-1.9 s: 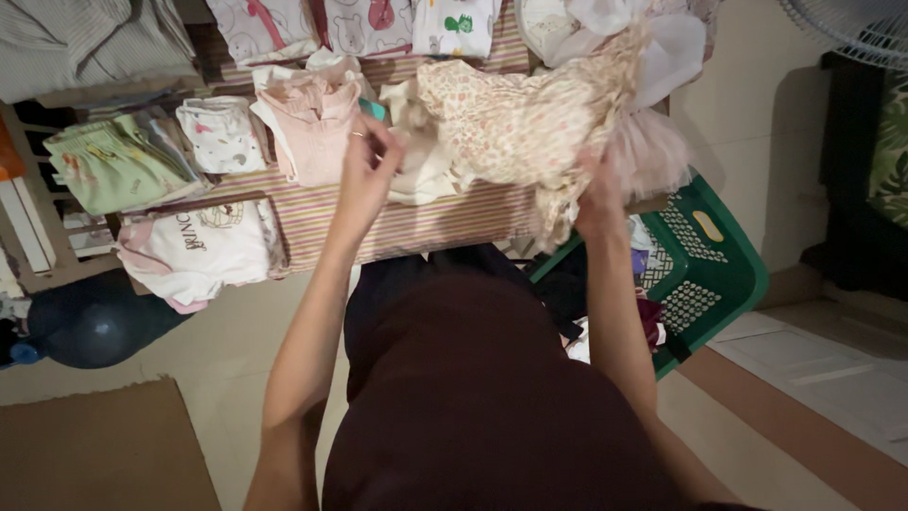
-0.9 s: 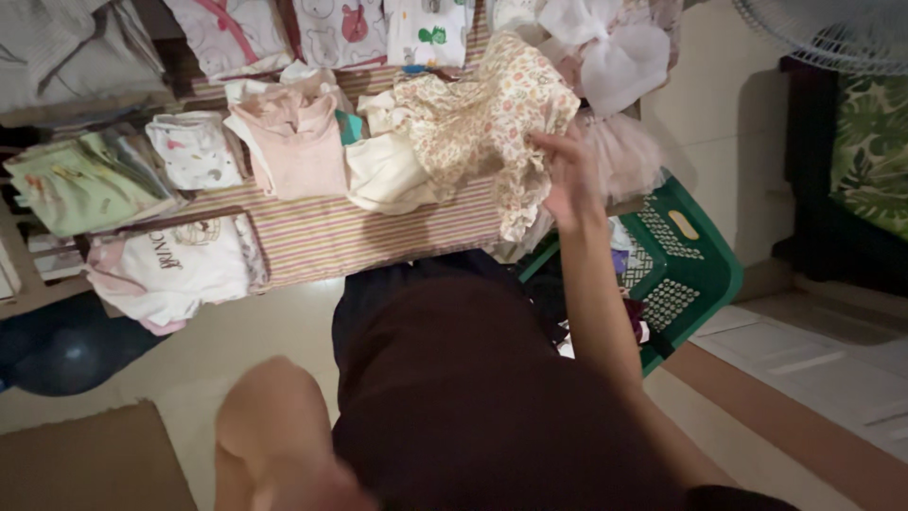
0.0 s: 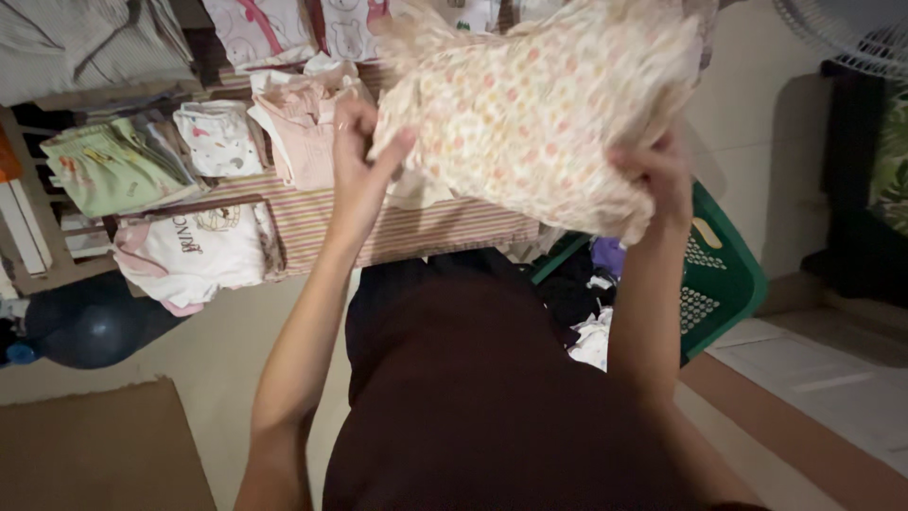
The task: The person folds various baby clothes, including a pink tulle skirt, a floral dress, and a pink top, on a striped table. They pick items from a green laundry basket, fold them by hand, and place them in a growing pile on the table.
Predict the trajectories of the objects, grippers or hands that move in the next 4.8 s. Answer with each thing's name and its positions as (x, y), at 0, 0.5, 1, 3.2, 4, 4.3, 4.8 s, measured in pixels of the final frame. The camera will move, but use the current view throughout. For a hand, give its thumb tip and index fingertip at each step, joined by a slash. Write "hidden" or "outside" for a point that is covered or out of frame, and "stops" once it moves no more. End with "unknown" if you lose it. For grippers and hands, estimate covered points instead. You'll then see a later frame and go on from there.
floral baby dress: (536, 121) (453, 162) (452, 161) (503, 47) (471, 145) (472, 152) (470, 142)
left hand: (407, 139)/(379, 124) (384, 234)/(364, 196) (382, 215)/(378, 216) unknown
right hand: (614, 154)/(616, 108) (533, 218)/(558, 180) (438, 242)/(432, 192) outside (559, 148)/(558, 136) (514, 124)/(519, 90) (542, 87)/(551, 71)

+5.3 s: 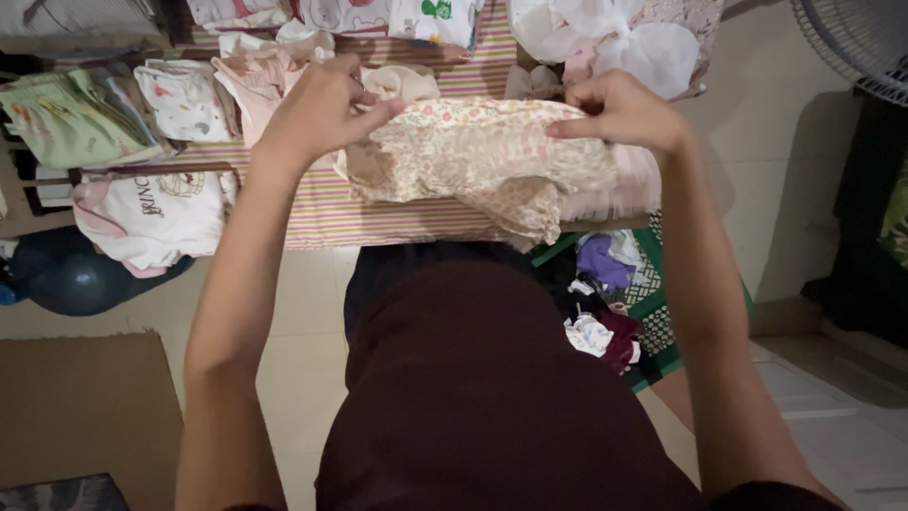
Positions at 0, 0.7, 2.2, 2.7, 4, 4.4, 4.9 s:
floral baby dress: (475, 153) (506, 142) (567, 56) (444, 155) (483, 118) (466, 100) (471, 154)
left hand: (397, 111)/(373, 104) (466, 113)/(447, 112) (292, 61)/(297, 22) (339, 224)/(351, 202) (479, 83)/(460, 86) (487, 33)/(468, 46) (422, 173)/(420, 179)
right hand: (555, 129)/(579, 126) (584, 80)/(588, 74) (732, 44)/(731, 34) (539, 235)/(535, 222) (483, 150)/(473, 156) (544, 114)/(525, 93) (500, 201)/(511, 178)

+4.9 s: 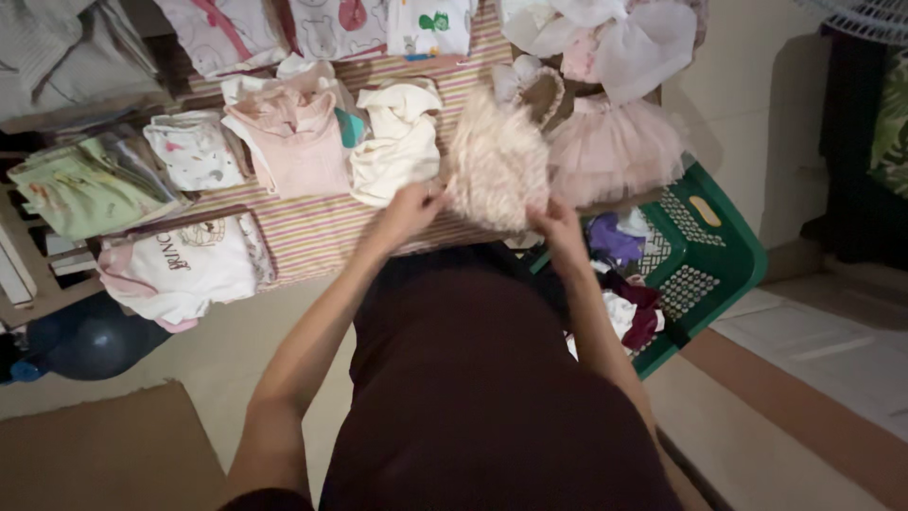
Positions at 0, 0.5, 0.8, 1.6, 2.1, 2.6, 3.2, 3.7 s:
floral baby dress: (497, 163) (491, 185) (487, 191) (516, 187) (527, 171) (524, 172) (547, 152) (464, 123)
cream baby garment: (394, 142) (394, 142) (394, 142) (394, 142) (394, 142) (394, 142) (408, 154) (366, 104)
left hand: (454, 189)/(451, 195) (453, 227)/(443, 221) (461, 226)/(441, 216) (475, 184)/(479, 189) (470, 177)/(469, 174) (473, 174)/(473, 157) (393, 154)/(386, 123) (383, 105)/(386, 69)
right hand: (532, 203)/(537, 179) (518, 221)/(515, 215) (513, 221)/(513, 214) (550, 193)/(532, 182) (570, 185)/(539, 166) (572, 181)/(542, 163) (596, 161)/(574, 146) (481, 106)/(495, 50)

